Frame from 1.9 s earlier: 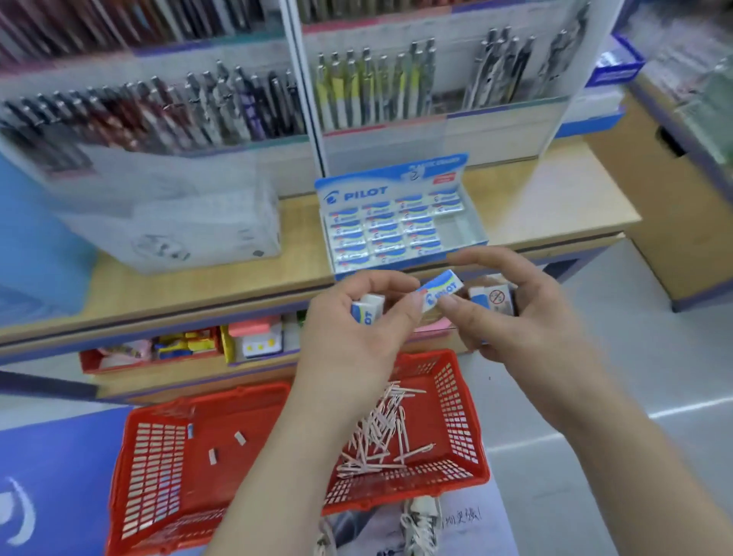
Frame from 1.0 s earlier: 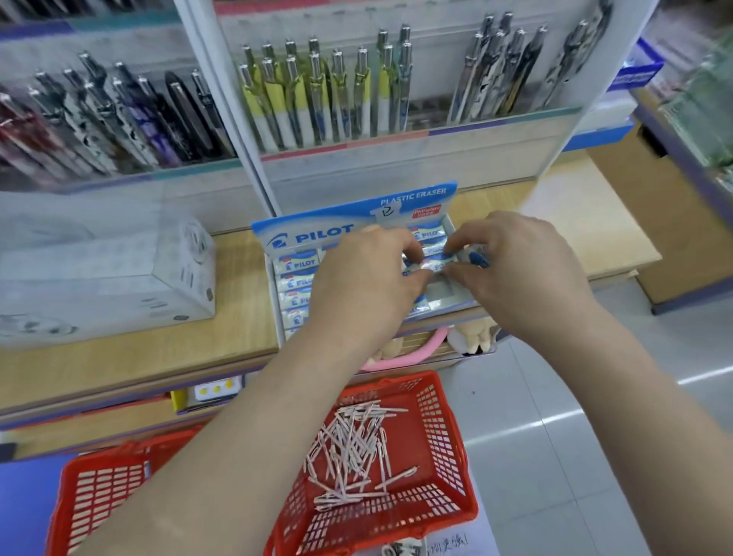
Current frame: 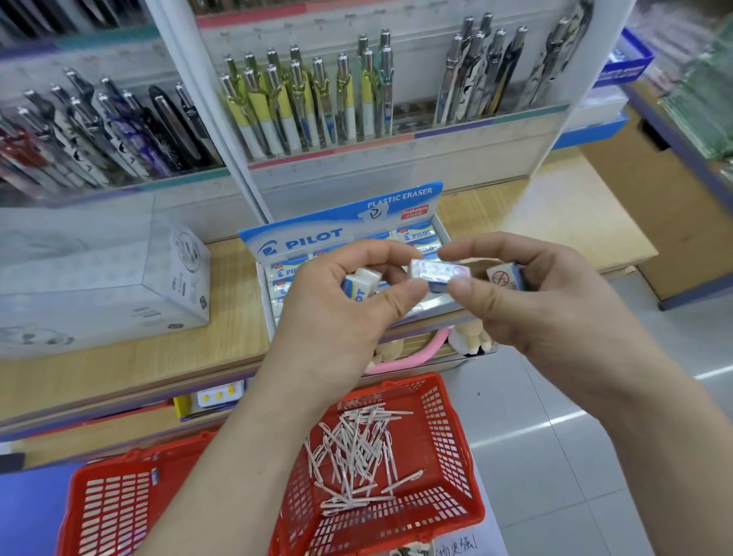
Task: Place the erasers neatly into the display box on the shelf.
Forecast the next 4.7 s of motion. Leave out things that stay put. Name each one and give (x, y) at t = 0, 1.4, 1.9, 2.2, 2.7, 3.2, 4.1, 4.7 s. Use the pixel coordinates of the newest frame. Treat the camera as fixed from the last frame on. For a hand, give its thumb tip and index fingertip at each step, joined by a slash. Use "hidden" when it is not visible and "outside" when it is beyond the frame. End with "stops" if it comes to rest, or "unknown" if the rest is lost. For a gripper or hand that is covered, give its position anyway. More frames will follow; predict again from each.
blue and white Pilot eraser: (504, 276) (494, 262) (514, 251) (466, 267) (463, 251) (434, 265) (447, 290) hidden
blue and white Pilot eraser: (361, 284) (406, 264) (392, 260) (397, 270) (395, 300) (373, 274) (370, 263) (367, 255)
left hand: (427, 283)/(428, 265) (446, 277)/(421, 261) (431, 247)/(430, 262) (462, 271)/(472, 227) (460, 271)/(469, 269) (436, 275)/(432, 256) (444, 276)/(437, 276) (395, 264)/(399, 236)
right hand: (449, 288)/(432, 262) (446, 267)/(463, 259) (504, 239)/(492, 207) (477, 255)/(455, 237) (463, 261)/(439, 247) (483, 250)/(472, 229) (453, 281)/(457, 267) (389, 283)/(388, 246)

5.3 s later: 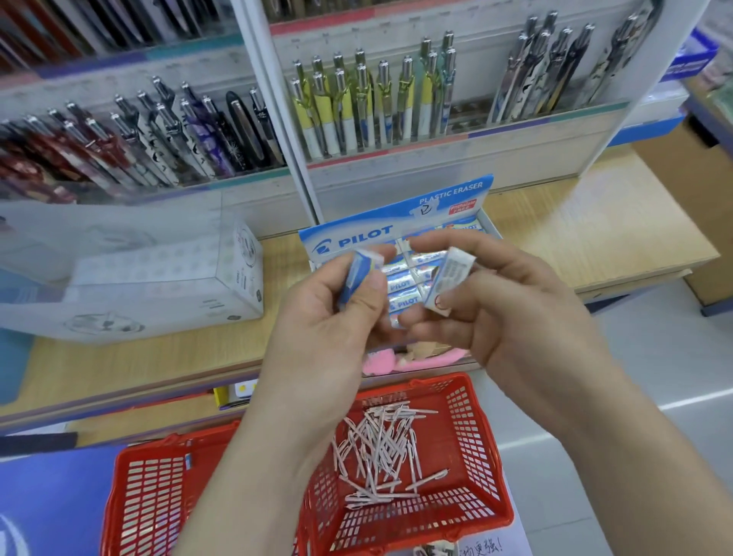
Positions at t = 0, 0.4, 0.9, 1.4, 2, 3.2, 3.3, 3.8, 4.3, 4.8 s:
blue and white Pilot eraser: (360, 277) (350, 295) (348, 272) (334, 262) hidden (334, 262) stops
blue and white Pilot eraser: (449, 281) (431, 271) (392, 267) (376, 269) (355, 272) (337, 284) (336, 285) (324, 285) stops
left hand: (387, 267)/(407, 251) (382, 300)/(359, 270) (338, 292)/(331, 257) (325, 280)/(325, 256) (338, 282)/(338, 238) (328, 296)/(323, 267) (326, 287)/(325, 270) (300, 314)/(315, 292) outside outside
right hand: (431, 307)/(406, 260) (362, 276)/(355, 267) (358, 278)/(353, 262) (354, 264)/(355, 261) (347, 296)/(354, 197) (350, 294)/(347, 256) (348, 291)/(348, 259) (355, 275)/(347, 275) (179, 509)/(172, 510) (223, 538)/(209, 519)

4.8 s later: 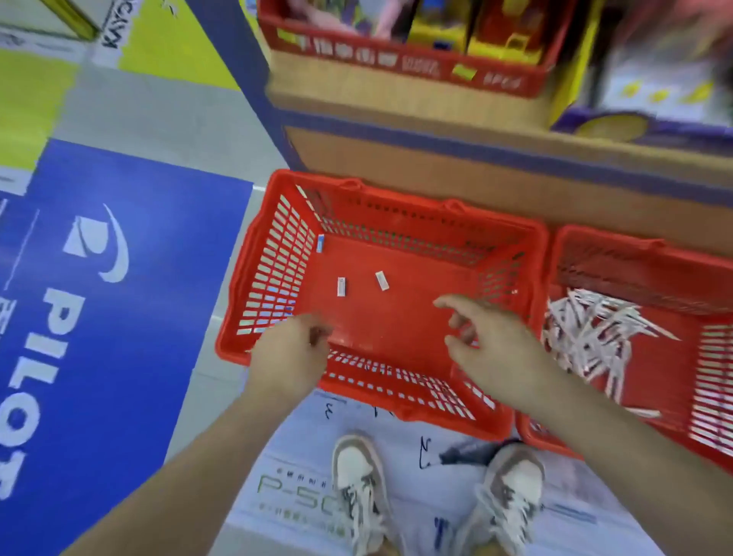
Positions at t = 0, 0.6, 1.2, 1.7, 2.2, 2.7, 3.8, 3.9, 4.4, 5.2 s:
blue and white Pilot eraser: (320, 243) (320, 243) (345, 250) (375, 259) (538, 220) hidden hidden hidden hidden hidden
blue and white Pilot eraser: (381, 280) (383, 285) (385, 291) (400, 295) outside hidden hidden hidden hidden hidden
blue and white Pilot eraser: (341, 287) hidden hidden hidden (405, 134) hidden hidden hidden hidden hidden
left hand: (316, 337)/(329, 330) (343, 274)/(342, 262) (325, 252)/(329, 245) (381, 254)/(367, 249) (503, 170)/(535, 166) unknown
right hand: (444, 341)/(426, 304) (383, 292)/(373, 280) (385, 293)/(380, 273) (375, 281)/(371, 279) (547, 235)/(554, 148) unknown

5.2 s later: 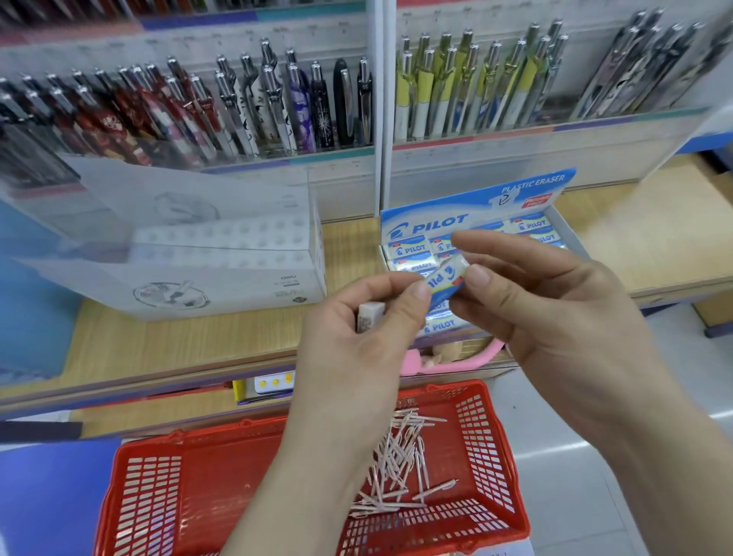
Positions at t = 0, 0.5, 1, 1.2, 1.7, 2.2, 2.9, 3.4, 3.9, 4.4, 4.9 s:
blue and white Pilot eraser: (444, 280) (441, 279) (441, 297) (438, 294) (428, 300) hidden hidden hidden hidden (417, 275) (417, 275)
blue and white Pilot eraser: (370, 316) (375, 312) (369, 315) (369, 314) (383, 311) (403, 307) (458, 314) (436, 299) (443, 314) (434, 316) (425, 292)
left hand: (434, 283)/(437, 279) (454, 300)/(437, 290) (441, 311)/(439, 284) (431, 308)/(422, 287) (415, 297)/(412, 284) (442, 288)/(444, 288) (470, 333)/(451, 292) (431, 324)/(428, 292) (433, 302)/(435, 305) (434, 331)/(420, 278) (419, 301)/(406, 253)
right hand: (479, 277)/(453, 241) (465, 291)/(454, 261) (440, 283)/(439, 287) (441, 308)/(442, 285) (433, 308)/(448, 295) (425, 386)/(429, 334) (458, 339)/(451, 311) (466, 310)/(443, 312) (441, 300)/(444, 309) (447, 306)/(432, 275) (425, 268)/(447, 272)

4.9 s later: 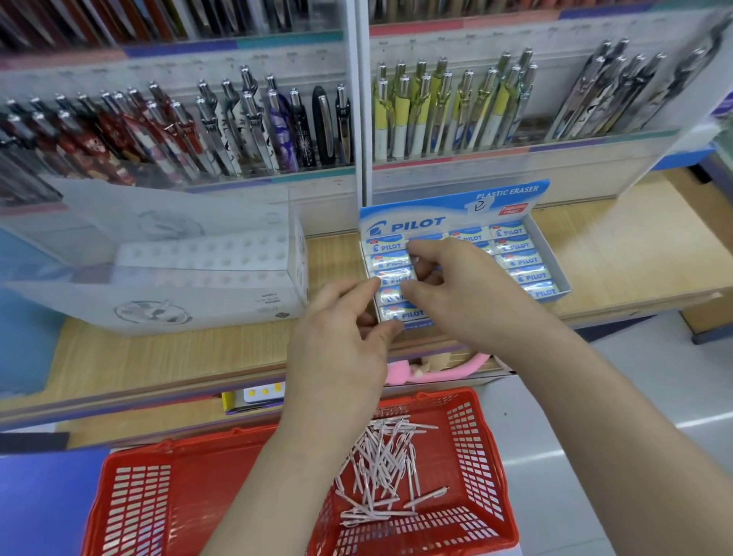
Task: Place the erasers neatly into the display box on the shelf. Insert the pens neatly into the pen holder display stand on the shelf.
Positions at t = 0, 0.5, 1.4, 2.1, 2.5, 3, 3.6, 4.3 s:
bunch of white pens: hidden hidden hidden (399, 467) (416, 482) (460, 492) outside hidden
small bunch of white pens: hidden hidden hidden (367, 474) (364, 488) (367, 508) outside hidden
left hand: (399, 317)/(387, 269) (360, 329)/(368, 308) (370, 489)/(361, 493) (375, 466)/(369, 471) (382, 475)/(378, 486) unknown
right hand: (406, 283)/(426, 288) (445, 290)/(425, 264) (407, 481)/(411, 473) (385, 455)/(390, 472) (405, 445)/(415, 463) (437, 465)/(425, 472) unknown

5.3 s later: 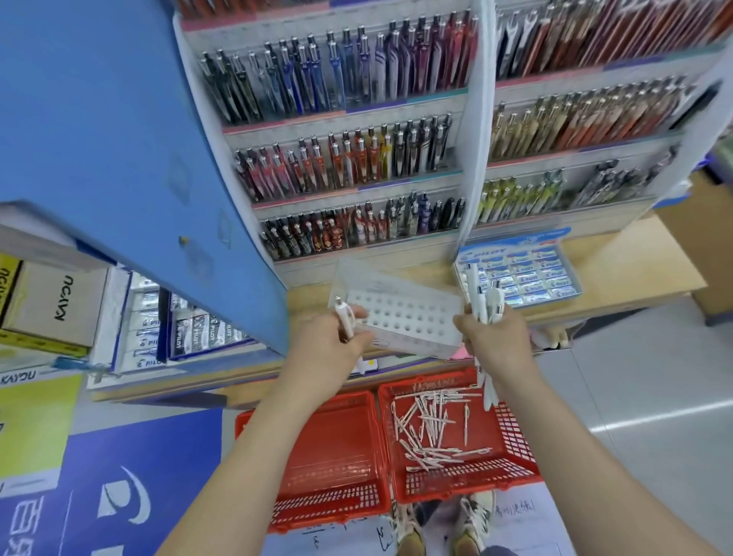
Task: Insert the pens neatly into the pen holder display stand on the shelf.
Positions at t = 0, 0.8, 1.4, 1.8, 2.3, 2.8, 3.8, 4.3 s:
bunch of white pens: (486, 327) (478, 310) (495, 316) (489, 329) (484, 328) (470, 315) (500, 323) (484, 323)
white retractable pen: (347, 323) (384, 277) (351, 273) (351, 278) (357, 282) stops
white retractable pen: hidden hidden hidden hidden (460, 291) (425, 294) (352, 285) (353, 288)
left hand: (372, 329)/(374, 320) (339, 255)/(348, 249) (342, 256)/(345, 252) (349, 261)/(349, 251) (355, 259)/(351, 267) (414, 257)/(417, 265) (349, 265)/(349, 266) (353, 269)/(348, 276)
right hand: (460, 320)/(465, 319) (440, 296)/(441, 300) (466, 306)/(461, 300) (460, 321)/(453, 314) (455, 308)/(456, 327) (432, 307)/(436, 316) (470, 311)/(469, 311) (461, 323)/(462, 321)

